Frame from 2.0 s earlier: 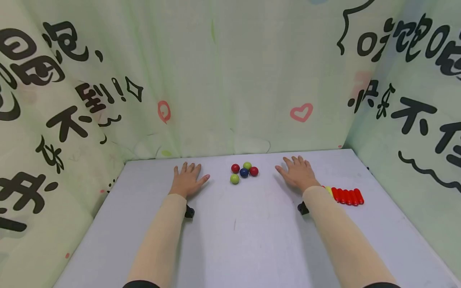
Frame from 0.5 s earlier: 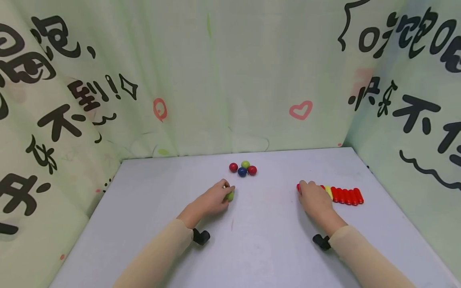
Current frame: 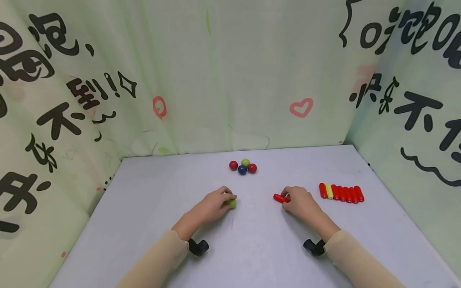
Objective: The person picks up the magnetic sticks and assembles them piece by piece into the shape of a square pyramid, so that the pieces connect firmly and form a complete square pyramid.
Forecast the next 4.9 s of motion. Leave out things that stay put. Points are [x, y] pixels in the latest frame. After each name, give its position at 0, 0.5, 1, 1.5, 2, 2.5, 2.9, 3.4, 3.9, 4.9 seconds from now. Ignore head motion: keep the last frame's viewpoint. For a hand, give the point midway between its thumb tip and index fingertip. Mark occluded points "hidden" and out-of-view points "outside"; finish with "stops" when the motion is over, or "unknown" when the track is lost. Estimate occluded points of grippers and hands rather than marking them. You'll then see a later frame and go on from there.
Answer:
green magnetic ball: [232, 204] [233, 211] [234, 213] [233, 214] [231, 213] stops
red magnetic stick: [281, 198] [262, 209] [250, 214] [248, 215] [245, 214] [244, 214] stops
blue magnetic ball: [242, 170] [242, 170] [242, 170] [242, 170] [242, 170] [242, 170] [245, 174] [249, 185] [257, 197] [256, 212]
left hand: [239, 201] [243, 210] [245, 214] [245, 215] [242, 214] stops
right hand: [288, 200] [270, 209] [259, 214] [256, 214] [257, 200] [253, 178] [253, 175] [256, 185] [263, 198] [266, 210]

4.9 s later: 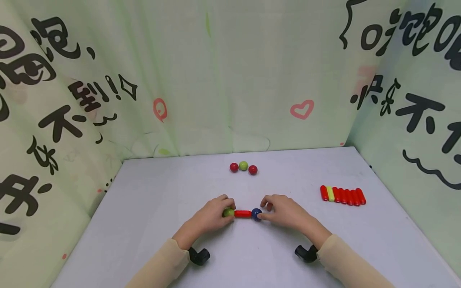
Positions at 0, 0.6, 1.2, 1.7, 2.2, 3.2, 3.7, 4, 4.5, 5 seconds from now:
green magnetic ball: [228, 214] [229, 207] [230, 204] [233, 203] stops
blue magnetic ball: [256, 214] [243, 228] [242, 228] [238, 229] stops
red magnetic stick: [324, 193] hidden hidden [298, 202] [272, 217] [252, 227] stops
left hand: [241, 213] [240, 207] [247, 220] [246, 225] stops
right hand: [266, 212] [303, 195] [318, 197] [300, 203] [272, 218] [254, 228] [252, 227] [256, 215] [263, 186] [264, 174]

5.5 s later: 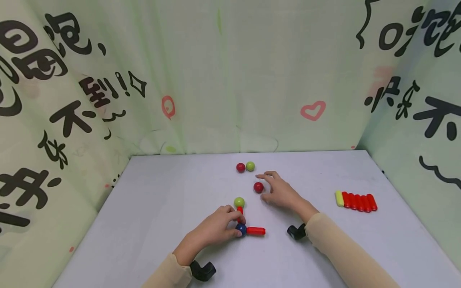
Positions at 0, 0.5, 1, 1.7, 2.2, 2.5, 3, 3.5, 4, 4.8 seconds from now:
green magnetic ball: [239, 202] [240, 202] [239, 203] [240, 202] [240, 201] [241, 198] [245, 193] [247, 193] [258, 199] [264, 203]
red magnetic stick: [240, 213] [240, 213] [240, 211] [240, 211] [240, 211] [240, 208] [239, 201] [239, 200] [246, 202] [250, 203]
blue magnetic ball: [241, 230] [242, 230] [241, 229] [241, 228] [241, 228] [237, 223] [230, 214] [229, 206] [233, 203] [237, 203]
red magnetic stick: [256, 231] [256, 232] [256, 230] [256, 228] [255, 227] [251, 225] [240, 221] [242, 222] [238, 220] [239, 217]
red magnetic ball: [259, 187] [264, 204] [276, 225] [270, 227] [270, 227] [267, 229] [252, 229] [250, 229] [243, 231] [241, 232]
yellow-green magnetic stick: [339, 198] [339, 198] [339, 198] [339, 198] [339, 198] [339, 198] [339, 198] [339, 198] [328, 201] [288, 220]
left hand: [249, 229] [249, 229] [249, 229] [249, 228] [249, 228] [245, 221] [243, 214] [254, 227] [249, 229] [247, 229]
right hand: [263, 186] [264, 207] [273, 229] [267, 229] [266, 228] [266, 222] [295, 208] [335, 197] [331, 202] [290, 219]

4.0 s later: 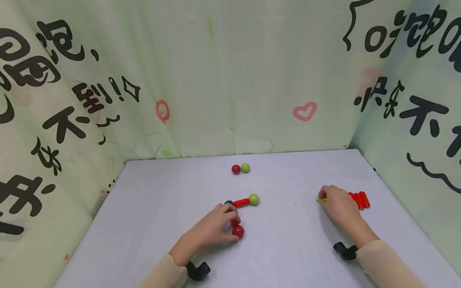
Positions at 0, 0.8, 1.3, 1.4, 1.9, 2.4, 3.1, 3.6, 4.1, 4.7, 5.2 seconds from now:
yellow-green magnetic stick: [321, 199] [283, 218] [260, 228] [257, 229] [250, 232] stops
green magnetic ball: [246, 168] [246, 168] [246, 168] [246, 168] [246, 168] [246, 168] [246, 168] [246, 170] [256, 181] [275, 202] [271, 223]
right hand: [324, 200] [285, 218] [263, 228] [260, 229] [253, 230] [261, 210] [260, 178] [257, 175] [261, 182] [279, 203] [274, 224]

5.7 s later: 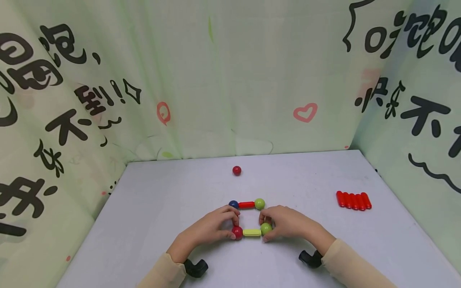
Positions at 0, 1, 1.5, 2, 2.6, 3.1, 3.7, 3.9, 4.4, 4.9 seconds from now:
green magnetic ball: [259, 204] [257, 201] [257, 201] [254, 200] [239, 200] [238, 210] [239, 209] [238, 209] [236, 209] [242, 206]
red magnetic stick: [246, 205] [245, 203] [246, 203] [242, 203] [234, 208] [237, 223] stops
blue magnetic ball: [233, 205] [232, 204] hidden hidden [225, 221] [234, 238] stops
red magnetic stick: [236, 220] [235, 219] [236, 220] [234, 220] [238, 229] [249, 239] stops
red magnetic ball: [237, 233] [238, 232] [238, 232] [238, 232] [251, 236] [265, 241] stops
yellow-green magnetic stick: [252, 233] [252, 231] [253, 231] [252, 231] [259, 225] [267, 225] [267, 226] [266, 227] [264, 226] [264, 223]
green magnetic ball: [267, 229] [267, 230] [267, 230] [267, 228] [266, 214] [268, 213] [266, 211] stops
red magnetic stick: [341, 199] [341, 199] [336, 198] [332, 197] [298, 199] [265, 195] [256, 206] [253, 208] [248, 211] [252, 210]
left hand: [243, 230] [244, 229] [245, 210] [239, 212] [239, 223] [243, 220] [249, 205] [249, 206] [247, 208] [256, 206]
right hand: [267, 231] [274, 222] [330, 200] [335, 199] [305, 201] [274, 199] [265, 207] [263, 209] [259, 210] [279, 200]

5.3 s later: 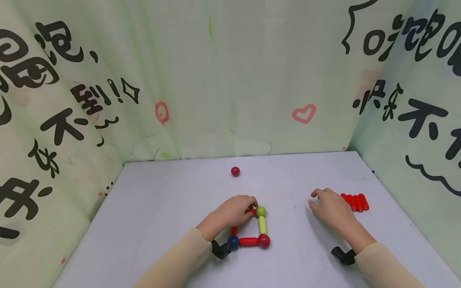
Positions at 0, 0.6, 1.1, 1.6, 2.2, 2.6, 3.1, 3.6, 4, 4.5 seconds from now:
green magnetic ball: [236, 213] [228, 222] [222, 230] [230, 234] [233, 235] [232, 235] [233, 236] [234, 236] [236, 246] [250, 252]
red magnetic stick: [234, 230] [229, 234] [236, 234] [245, 233] [247, 235] [247, 235] [248, 235] [248, 235] [250, 240] [257, 237]
blue magnetic ball: [233, 242] [237, 247] [251, 239] [260, 233] [262, 234] [262, 233] [264, 233] [263, 233] [263, 233] [262, 224]
red magnetic stick: [249, 242] [249, 237] [253, 224] [257, 219] [258, 218] [258, 218] [259, 218] [259, 219] [255, 221] [248, 219]
red magnetic ball: [264, 241] [259, 227] [255, 211] [255, 206] [255, 206] [255, 206] [256, 206] [256, 206] [248, 209] [236, 213]
yellow-green magnetic stick: [262, 225] [250, 215] [242, 207] [242, 206] [242, 207] [242, 207] [243, 208] [245, 207] [241, 212] [227, 228]
green magnetic ball: [261, 211] [242, 206] [230, 204] [228, 206] [229, 208] [229, 208] [230, 208] [227, 218] [225, 227] [222, 238]
red magnetic stick: [251, 212] [236, 210] [225, 218] [230, 221] [231, 222] [231, 222] [232, 222] [232, 225] [230, 233] [236, 245]
red magnetic stick: [344, 199] [330, 200] [320, 200] [286, 202] [257, 197] [257, 197] [257, 197] [257, 197] [249, 200] [235, 204]
red magnetic stick: [351, 202] [351, 202] [351, 202] [351, 202] [351, 202] [351, 202] [351, 202] [343, 204] [336, 205] [329, 206]
left hand: [260, 209] [248, 204] [237, 204] [238, 206] [238, 208] [238, 207] [238, 205] [252, 205] [248, 208] [240, 214]
right hand: [315, 200] [340, 201] [324, 203] [289, 200] [263, 197] [261, 197] [279, 194] [334, 203] [349, 205] [333, 205]

